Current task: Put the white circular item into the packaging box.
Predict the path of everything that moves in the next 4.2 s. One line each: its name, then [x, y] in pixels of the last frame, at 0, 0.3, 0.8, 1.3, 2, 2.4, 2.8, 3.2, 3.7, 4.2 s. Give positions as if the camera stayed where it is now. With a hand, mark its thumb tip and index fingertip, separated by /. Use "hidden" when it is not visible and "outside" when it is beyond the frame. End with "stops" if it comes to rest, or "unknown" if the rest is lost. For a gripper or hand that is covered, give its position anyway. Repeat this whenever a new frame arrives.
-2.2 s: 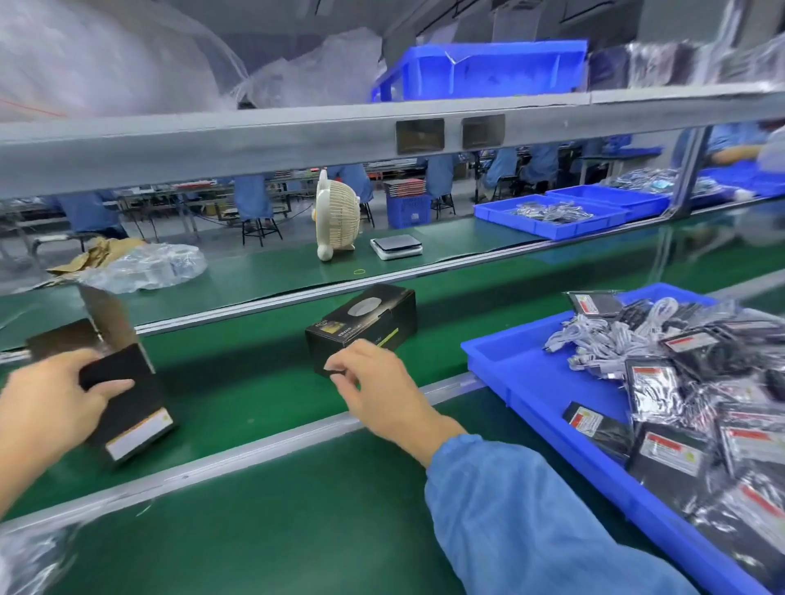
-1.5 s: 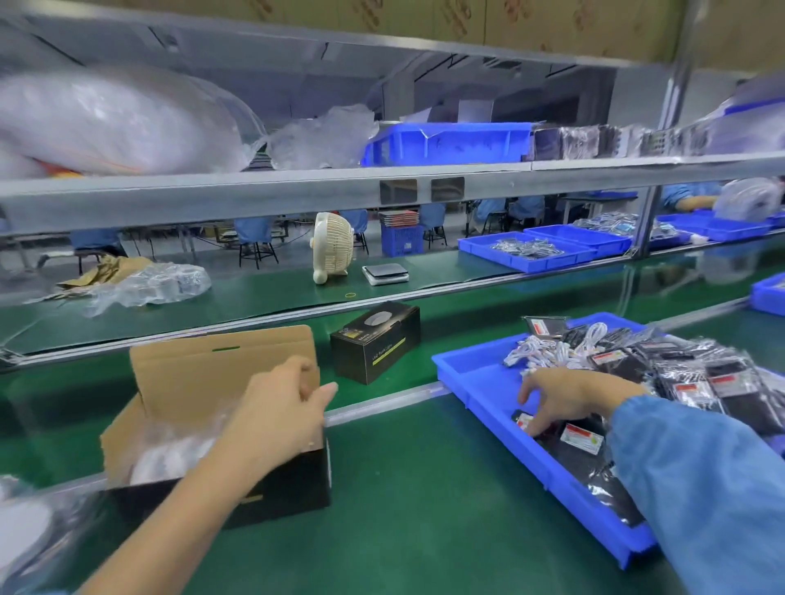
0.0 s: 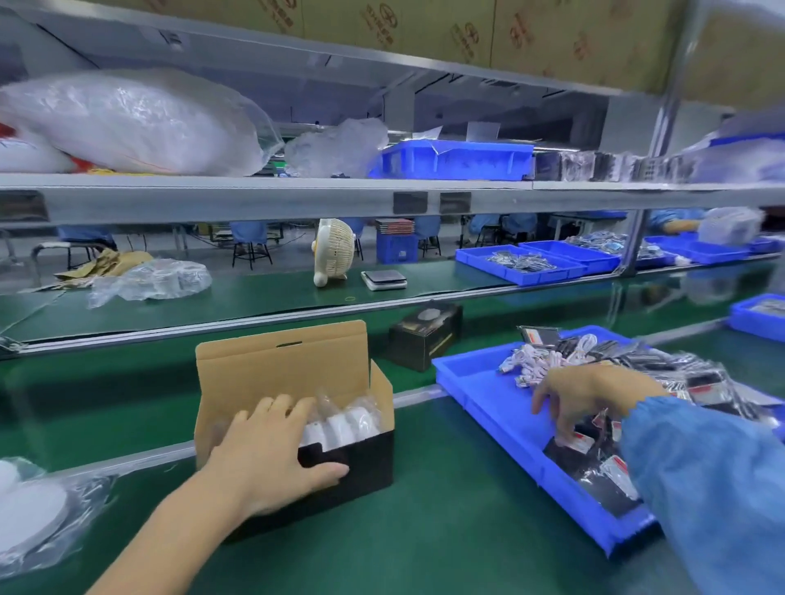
black LED puck light box: [297, 429] [292, 427] [308, 443] [300, 432] [300, 431] [309, 440] [315, 432] [305, 446] [312, 467] [306, 471]
bagged remote control: [570, 450] [567, 447] [334, 396] hidden hidden hidden hidden hidden hidden hidden
coiled white cable: hidden hidden hidden hidden [522, 359] [328, 308] [221, 481] [222, 480] hidden hidden
left hand: [347, 460]/[319, 398] [349, 465]/[328, 411] [361, 482]/[340, 425] [359, 476]/[324, 423] [338, 487]/[311, 422] [338, 490]/[336, 441] [354, 528]/[361, 503] [143, 409]/[137, 384] [258, 458]/[255, 424] [265, 465]/[268, 449]
right hand: [562, 445]/[537, 417] [580, 437]/[555, 421] [351, 375]/[332, 373] [370, 348]/[355, 348] [526, 351]/[519, 343] [358, 313]/[344, 298] [228, 481]/[234, 479] [387, 307]/[381, 291] [369, 418]/[368, 397] [387, 432]/[373, 423]

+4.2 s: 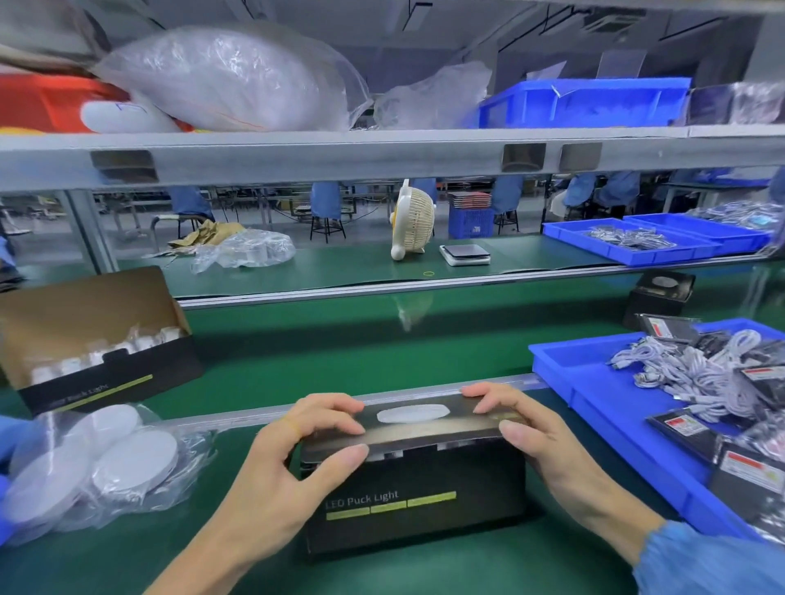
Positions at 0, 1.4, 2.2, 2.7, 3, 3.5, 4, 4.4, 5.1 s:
black LED puck light box: [415, 472] [394, 458] [599, 296] stops
black LED puck light box: [101, 343] [101, 343] [276, 334] [388, 423] [411, 430] [421, 437] [408, 417] [397, 410] [376, 423]
bagged remote control: hidden hidden hidden [622, 320] [364, 432] hidden hidden hidden hidden
bagged remote control: [684, 429] [684, 429] [684, 429] [684, 429] [684, 429] [614, 401] [458, 389] [439, 421] hidden
left hand: [361, 451]/[363, 433] [363, 476]/[379, 462] [239, 383]/[255, 361] [335, 555]/[368, 497] [387, 523]/[391, 501] [472, 481]/[444, 367] [472, 487]/[462, 391] [475, 508]/[432, 448] [414, 481]/[405, 417]
right hand: [495, 430]/[474, 416] [410, 476]/[402, 454] [658, 437]/[663, 407] [633, 323]/[620, 302] [372, 411]/[358, 402] [614, 408]/[603, 401] [439, 369]/[412, 354] [445, 402]/[436, 415] [686, 314]/[684, 291]

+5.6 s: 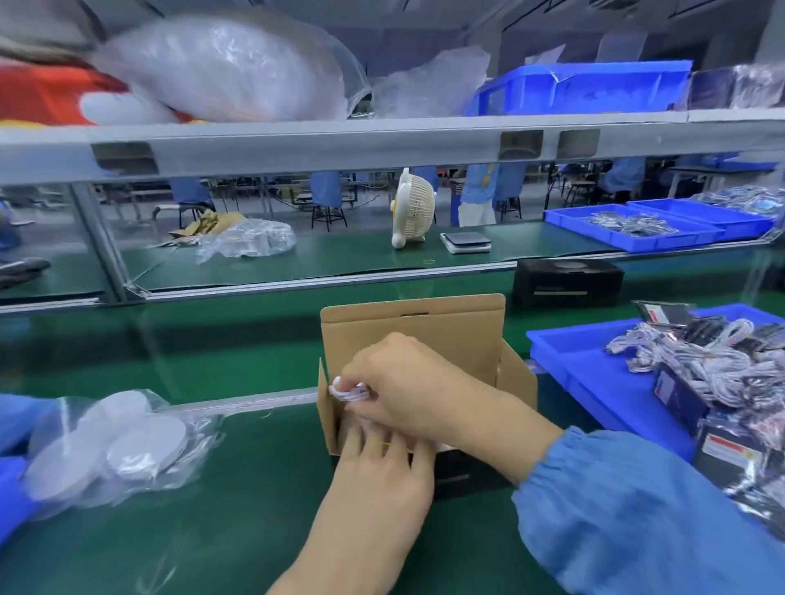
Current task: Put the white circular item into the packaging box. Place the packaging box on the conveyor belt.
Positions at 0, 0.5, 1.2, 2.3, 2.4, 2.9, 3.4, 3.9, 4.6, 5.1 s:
black LED puck light box: [423, 395] [420, 409] [435, 446] [412, 446] [411, 445] [400, 430] [389, 432] [389, 413] [398, 305] [398, 305]
coiled white cable: [348, 390] [342, 417] hidden hidden hidden hidden hidden hidden hidden hidden
left hand: [379, 488]/[393, 467] [306, 371]/[298, 344] [373, 426]/[379, 407] [389, 462]/[392, 429] [387, 463]/[390, 428] [388, 459]/[388, 426] [389, 457]/[391, 424] [388, 440]/[382, 407] [367, 472]/[380, 432] [357, 460]/[379, 436]
right hand: [348, 389]/[340, 387] [469, 334]/[458, 323] [510, 410]/[482, 397] [438, 457]/[440, 441] [437, 458]/[441, 450] [440, 445]/[434, 443] [426, 453]/[395, 411] [416, 447]/[379, 396] [374, 457]/[355, 458] [365, 453]/[345, 456]

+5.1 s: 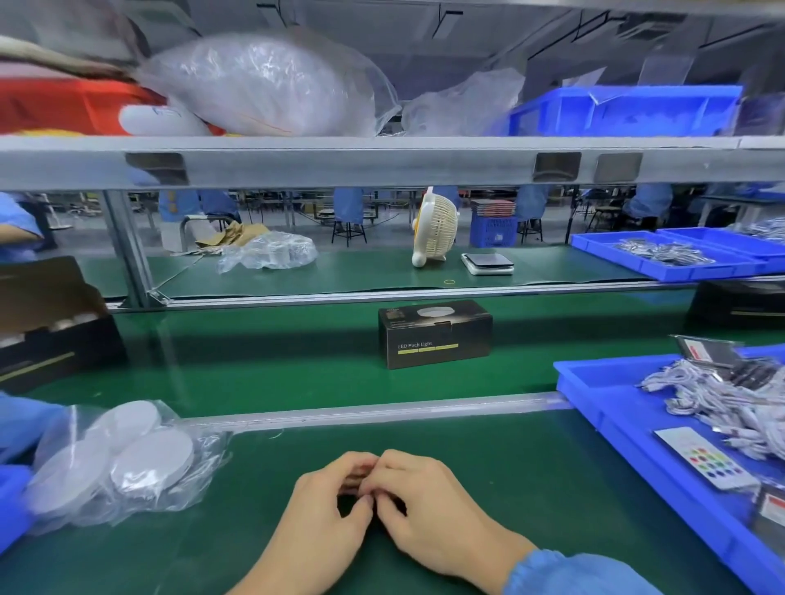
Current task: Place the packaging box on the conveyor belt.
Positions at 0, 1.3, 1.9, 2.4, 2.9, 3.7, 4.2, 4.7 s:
black LED puck light box: [51, 325] [51, 325] [51, 325] [51, 325] [51, 325] [51, 325] [237, 322] [318, 320]
white remote with colored buttons: [705, 458] [705, 458] [705, 458] [705, 458] [705, 458] [705, 458] [705, 458] [656, 362]
left hand: [368, 494]/[393, 469] [368, 497]/[394, 470] [370, 495]/[395, 470] [371, 496]/[396, 471] [371, 495]/[396, 470] [346, 392]/[353, 364] unknown
right hand: [376, 487]/[355, 488] [379, 491]/[359, 492] [378, 491]/[359, 492] [378, 491]/[359, 493] [377, 491]/[358, 492] [405, 441]/[384, 429] [576, 371]/[570, 357] [653, 374]/[634, 358]

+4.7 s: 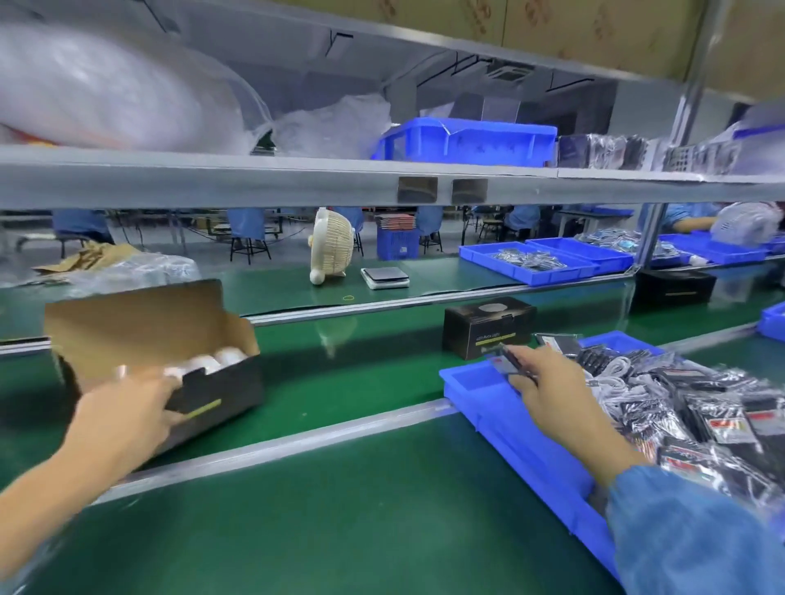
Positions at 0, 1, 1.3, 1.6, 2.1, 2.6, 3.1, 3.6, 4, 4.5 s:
black LED puck light box: [159, 364] [282, 543] [257, 529] [229, 556] [236, 538] [243, 525] [312, 493] [312, 495] [334, 505] [337, 568]
bagged remote control: hidden [616, 482] [481, 364] [308, 470] [293, 497] hidden hidden hidden hidden hidden
coiled white cable: hidden hidden hidden hidden hidden [524, 381] [451, 320] [217, 524] hidden hidden
left hand: [184, 413]/[185, 387] [340, 588]/[300, 459] [311, 580]/[287, 476] outside/[282, 485] outside/[243, 571] [330, 584]/[297, 448] outside/[297, 582] outside [277, 514]/[272, 464] [266, 568]/[271, 502]
right hand: [513, 374]/[498, 361] [611, 517]/[586, 454] [479, 360]/[489, 339] [308, 437]/[295, 427] [338, 460]/[334, 469] [539, 390]/[520, 379] [448, 321]/[453, 290] [218, 586]/[215, 566] [407, 436]/[385, 411] [406, 462]/[389, 467]

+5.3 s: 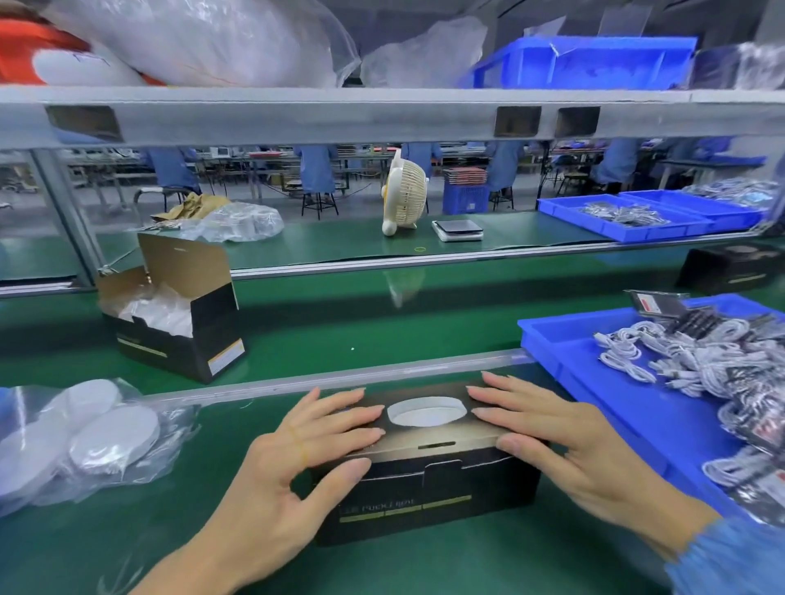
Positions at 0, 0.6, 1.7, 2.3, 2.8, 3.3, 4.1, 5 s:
black LED puck light box: [423, 460] [420, 455] [485, 263] stops
black LED puck light box: [174, 309] [174, 309] [276, 298] [369, 346] [408, 361] [425, 349] [401, 363] [397, 367]
bagged remote control: [656, 304] [656, 304] [656, 304] [608, 292] [371, 375] hidden hidden hidden
bagged remote control: hidden hidden hidden hidden hidden [691, 328] [409, 370] hidden
left hand: [366, 449]/[383, 424] [380, 476]/[385, 435] [257, 370]/[255, 330] [408, 435]/[397, 415] [428, 438]/[377, 421] [449, 428]/[437, 346] [448, 444]/[403, 396] [430, 451]/[387, 365]
right hand: [496, 434]/[468, 403] [467, 481]/[451, 447] [558, 304]/[548, 295] [624, 291]/[624, 291] [390, 364]/[377, 358] [685, 297]/[657, 269] [440, 346]/[423, 347] [566, 255]/[554, 245]

